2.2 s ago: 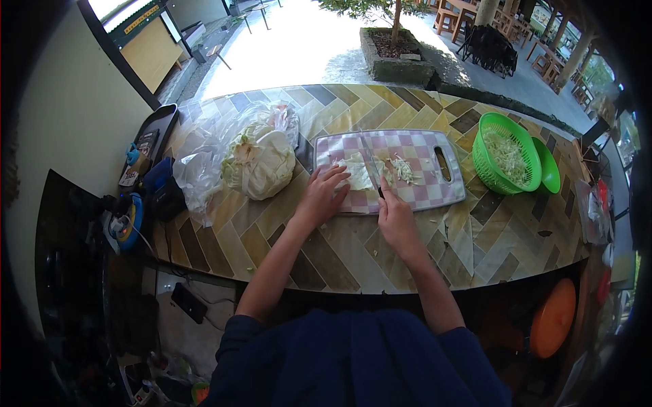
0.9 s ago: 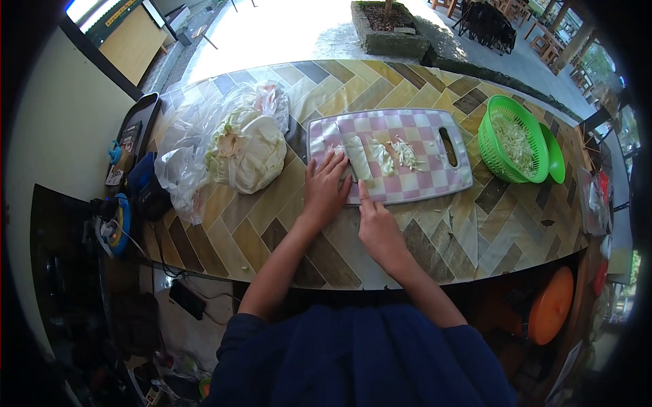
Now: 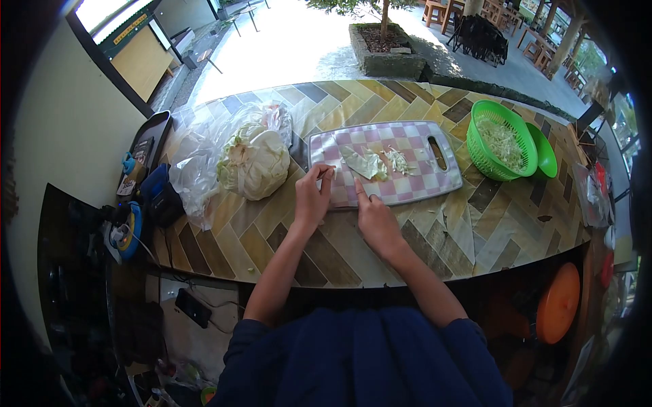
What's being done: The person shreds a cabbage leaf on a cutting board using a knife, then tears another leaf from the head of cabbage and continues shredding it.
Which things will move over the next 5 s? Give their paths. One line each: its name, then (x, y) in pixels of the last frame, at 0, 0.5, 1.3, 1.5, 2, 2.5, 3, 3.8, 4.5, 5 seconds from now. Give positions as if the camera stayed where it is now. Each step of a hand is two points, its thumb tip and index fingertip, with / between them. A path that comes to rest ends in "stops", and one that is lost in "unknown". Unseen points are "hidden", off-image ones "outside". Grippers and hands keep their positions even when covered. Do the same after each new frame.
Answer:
kitchen knife: (349, 169) (374, 168) (390, 167) (396, 170) (410, 184) (413, 179) (402, 184) (390, 165) (393, 179) (388, 165)
wide cabbage leaf piece: (356, 162) (352, 162) (332, 151) (325, 153) stops
left hand: (331, 170)/(331, 171) (350, 168)/(350, 152) (329, 149)/(332, 145) (346, 166)/(354, 157) (379, 166)/(377, 163) (375, 163)/(371, 161) (379, 171)/(381, 164) (378, 173)/(382, 164) stops
right hand: (365, 209)/(359, 178) (382, 200)/(388, 176) (396, 199)/(402, 179) (399, 201)/(404, 187) (410, 217)/(414, 204) (418, 211)/(419, 197) (409, 210)/(408, 184) (403, 211)/(398, 179) (403, 223)/(401, 192) (398, 208)/(396, 179)

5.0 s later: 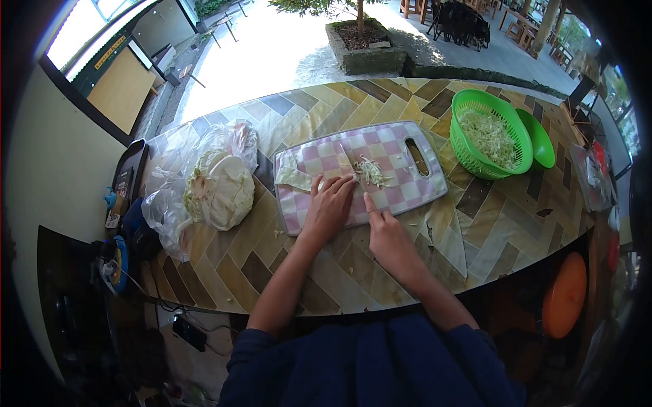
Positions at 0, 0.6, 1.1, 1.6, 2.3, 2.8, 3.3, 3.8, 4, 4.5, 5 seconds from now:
left hand: (349, 194)/(352, 181) (349, 195)/(352, 184) (349, 195)/(352, 183) (349, 195)/(351, 185) (350, 194)/(351, 185) (349, 195)/(350, 186) (348, 194)/(348, 187) (345, 188)/(345, 183) (344, 171)/(345, 168) (356, 197)/(356, 186) (356, 197)/(356, 184)
right hand: (373, 226)/(368, 194) (375, 237)/(371, 205) (372, 225)/(365, 190) (372, 233)/(369, 201) (369, 222)/(362, 189) (372, 229)/(366, 198) (372, 234)/(363, 197) (377, 224)/(372, 194) (378, 218)/(374, 188) (379, 224)/(376, 193) (385, 238)/(372, 202)

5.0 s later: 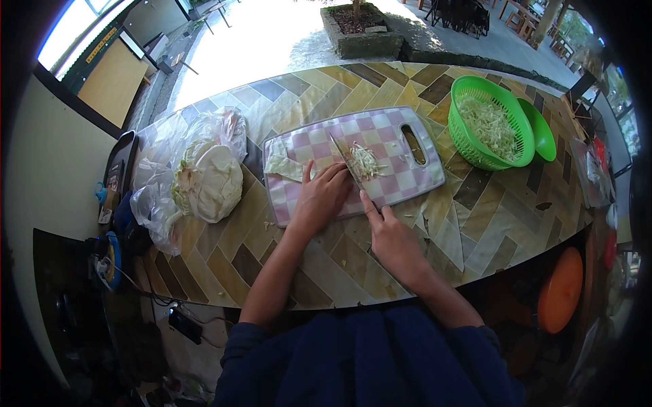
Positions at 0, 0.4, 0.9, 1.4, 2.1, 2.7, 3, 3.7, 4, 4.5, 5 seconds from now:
kitchen knife: (354, 176) (349, 163) (355, 170) (350, 171) (351, 173) (347, 163) (356, 170) (348, 168) (351, 173) (352, 180) (344, 171)
right hand: (379, 230)/(365, 192) (372, 213)/(360, 177) (368, 211)/(365, 180) (365, 225)/(360, 187) (368, 217)/(363, 185) (365, 206)/(357, 174) (371, 218)/(366, 184) (361, 219)/(357, 183) (370, 221)/(362, 186) (367, 225)/(362, 192) (367, 222)/(355, 186)

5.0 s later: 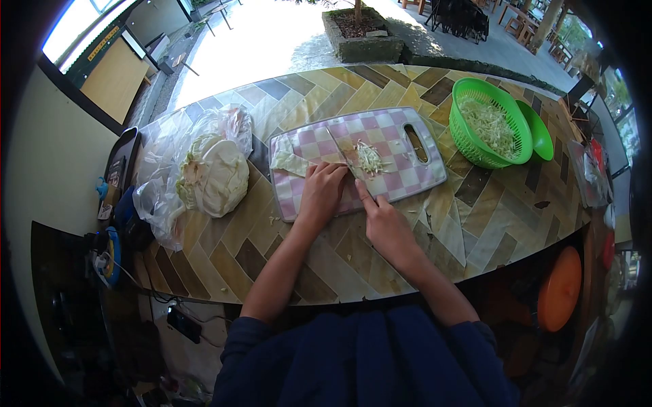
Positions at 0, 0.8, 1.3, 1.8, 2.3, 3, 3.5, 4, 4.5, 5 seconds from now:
right hand: (372, 217)/(360, 182) (368, 217)/(365, 185) (362, 206)/(358, 174) (371, 219)/(366, 185) (367, 207)/(358, 175) (367, 221)/(362, 186) (373, 210)/(362, 175) (371, 224)/(366, 189) (371, 216)/(362, 180) (366, 218)/(363, 185)

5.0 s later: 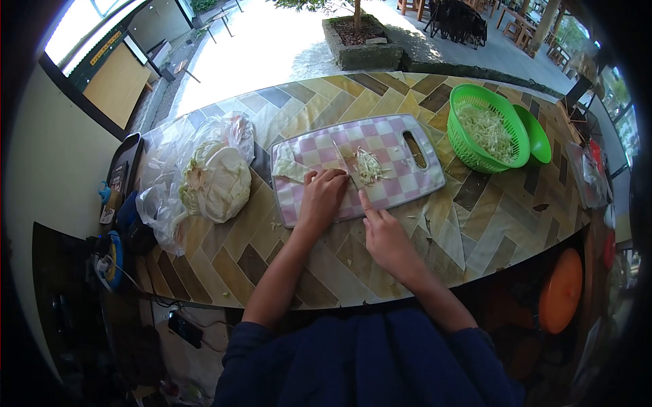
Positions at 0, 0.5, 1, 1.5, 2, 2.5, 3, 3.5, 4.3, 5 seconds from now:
right hand: (366, 223)/(363, 191) (362, 216)/(354, 181) (369, 223)/(363, 191) (366, 217)/(354, 183) (366, 215)/(363, 184) (363, 228)/(355, 192) (369, 213)/(363, 182) (370, 214)/(369, 190) (374, 225)/(370, 204) (371, 216)/(369, 192)

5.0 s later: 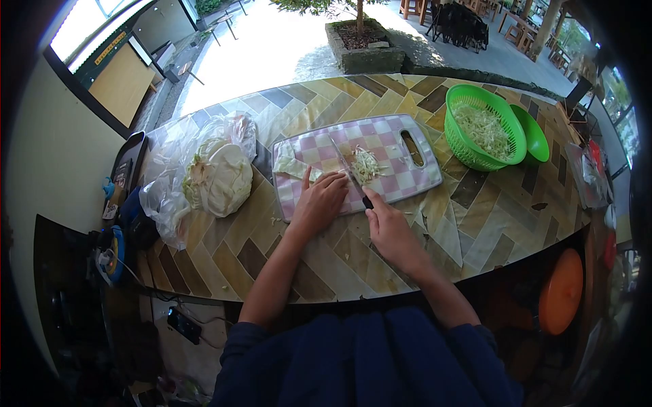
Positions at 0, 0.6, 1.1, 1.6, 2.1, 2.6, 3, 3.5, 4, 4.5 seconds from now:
left hand: (345, 191)/(347, 180) (345, 192)/(346, 181) (343, 191)/(344, 181) (343, 192)/(344, 181) (343, 190)/(344, 179) (343, 190)/(344, 181) (342, 189)/(346, 179) (335, 185)/(338, 180) stops

